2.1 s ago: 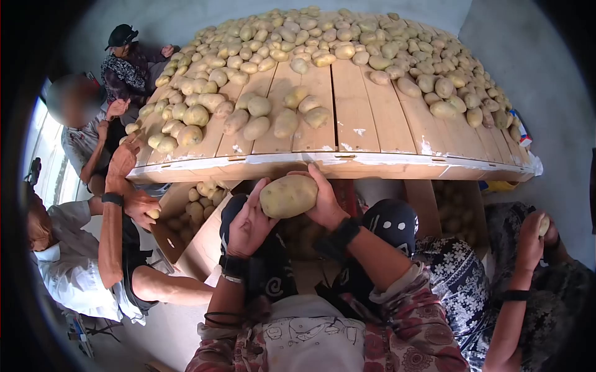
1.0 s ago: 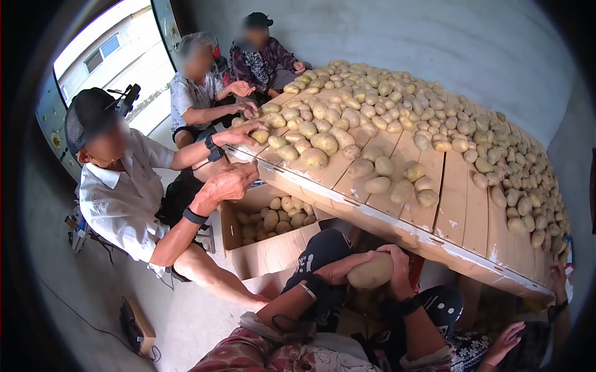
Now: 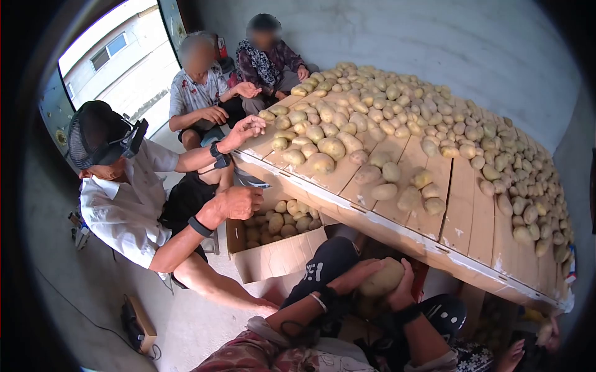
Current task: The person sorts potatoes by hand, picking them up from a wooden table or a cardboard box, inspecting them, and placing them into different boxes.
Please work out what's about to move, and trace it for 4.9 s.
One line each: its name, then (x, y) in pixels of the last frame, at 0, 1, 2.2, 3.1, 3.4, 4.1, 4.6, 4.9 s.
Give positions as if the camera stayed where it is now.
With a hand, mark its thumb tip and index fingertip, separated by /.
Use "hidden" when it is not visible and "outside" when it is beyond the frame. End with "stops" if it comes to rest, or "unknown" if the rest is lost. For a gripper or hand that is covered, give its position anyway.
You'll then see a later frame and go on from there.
right hand: (405, 258)/(388, 258) (401, 257)/(385, 257) (402, 258)/(387, 263) (408, 256)/(396, 262) (413, 253)/(401, 258) (393, 260)/(386, 259) (399, 255)/(390, 256) (401, 256)/(392, 256)

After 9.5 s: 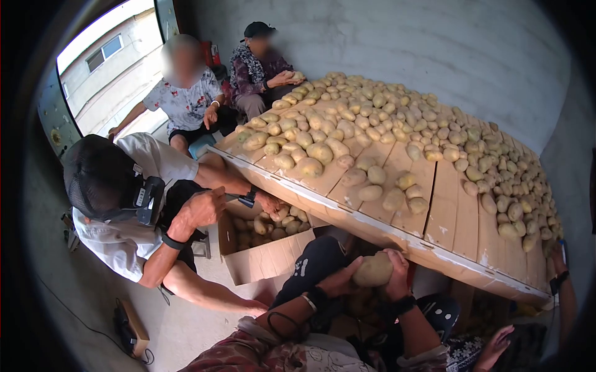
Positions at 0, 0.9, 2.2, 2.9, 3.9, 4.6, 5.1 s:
large pale oval potato: (372, 271) (370, 272) (364, 279) (357, 281) (357, 283) (357, 282) (358, 273)
left hand: (359, 261)/(368, 269) (362, 276)/(369, 262) (357, 260)/(367, 267) (351, 259)/(360, 265) (351, 266)/(360, 264) (352, 261)/(361, 263) (348, 256)/(359, 262)
right hand: (390, 252)/(385, 251) (389, 253)/(379, 253) (380, 264)/(368, 265) (372, 270)/(357, 276) (372, 269)/(356, 277) (373, 270)/(358, 275) (373, 272)/(369, 264)

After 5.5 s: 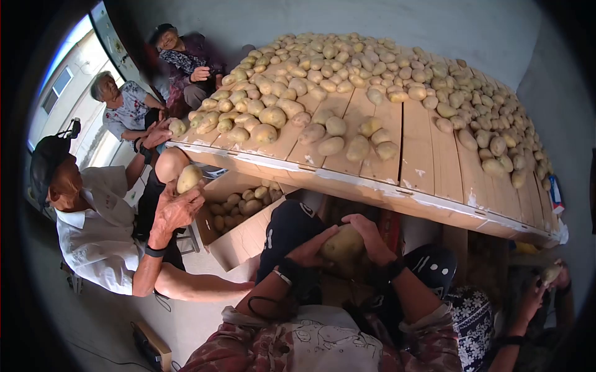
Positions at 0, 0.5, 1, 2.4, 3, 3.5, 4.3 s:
large pale oval potato: (342, 245) (338, 223) (345, 250) (341, 247) stops
yellow oval potato: (358, 148) (358, 148) (358, 148) (358, 148) (359, 149) (365, 169) (355, 216)
left hand: (330, 257)/(336, 230) (327, 216)/(340, 214) (349, 249)/(340, 243) (318, 195)/(319, 186) (308, 188)/(308, 184) (310, 191)/(308, 188) (351, 220)/(343, 205)
right hand: (354, 221)/(345, 222) (472, 194)/(451, 171) (483, 191)/(467, 173) (446, 179)/(440, 182) (348, 160)/(349, 141) (363, 162)/(361, 160) (360, 196)/(353, 202)

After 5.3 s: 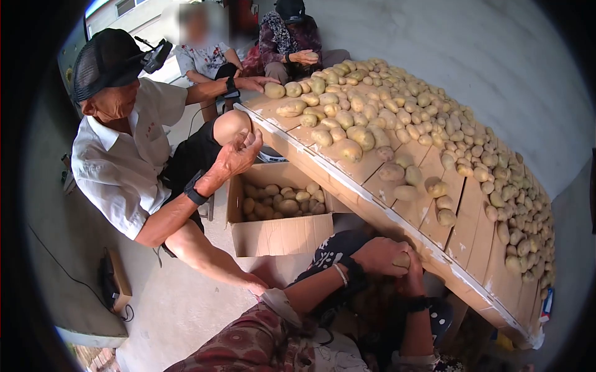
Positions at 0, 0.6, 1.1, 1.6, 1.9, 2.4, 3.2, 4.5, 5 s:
yellow oval potato: (400, 262) (403, 261) (401, 262) (398, 263) (412, 261) (435, 258) (373, 297) hidden hidden
pinkish brown potato: (391, 172) (391, 172) (391, 172) (391, 172) (391, 172) (391, 172) (391, 172) (389, 170) (402, 239)
left hand: (405, 271)/(402, 252) (408, 257)/(403, 247) (408, 258)/(407, 251) (405, 243)/(403, 242) (412, 258)/(413, 249) (388, 218)/(385, 221) (372, 204)/(367, 213) (375, 208)/(372, 211) (374, 209)/(371, 212)
right hand: (412, 247)/(400, 248) (417, 247)/(400, 246) (413, 249)/(401, 244) (389, 269)/(392, 248) (423, 253)/(410, 255) (447, 247)/(434, 252) (413, 266)/(414, 271) (389, 177)/(388, 164) (411, 227)/(398, 222)

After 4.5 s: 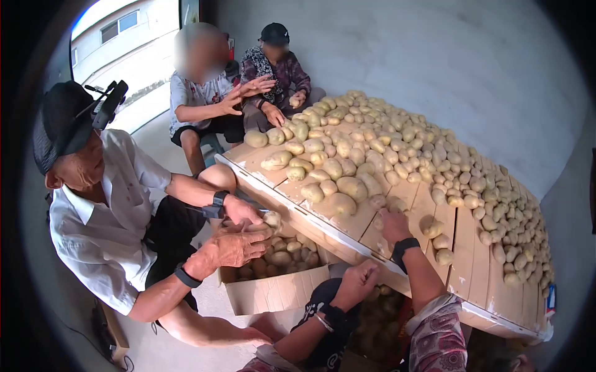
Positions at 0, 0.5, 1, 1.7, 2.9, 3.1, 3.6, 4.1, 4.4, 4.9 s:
pinkish brown potato: (384, 219) (407, 292) (422, 306) (412, 293) (432, 321) (406, 324) hidden hidden hidden hidden
small roundish yellow potato: (444, 257) (444, 257) (444, 257) (444, 257) (444, 257) (444, 257) (444, 257) (444, 257) (445, 255) (432, 302)
left hand: (378, 269)/(374, 272) (377, 270)/(373, 272) (418, 315)/(413, 297) (408, 286)/(407, 281) (387, 274)/(388, 270) (384, 276)/(385, 273) (389, 280)/(388, 281) (374, 279)/(381, 284) (373, 277)/(377, 282) (376, 275)/(380, 279)
right hand: (384, 227)/(382, 213) (415, 282)/(401, 277) (433, 290)/(420, 291) (427, 294)/(422, 285) (444, 308)/(427, 316) (409, 319)/(405, 318) (427, 303)/(421, 310) (457, 280)/(461, 275) (439, 252)/(454, 249) (445, 295)/(433, 288)

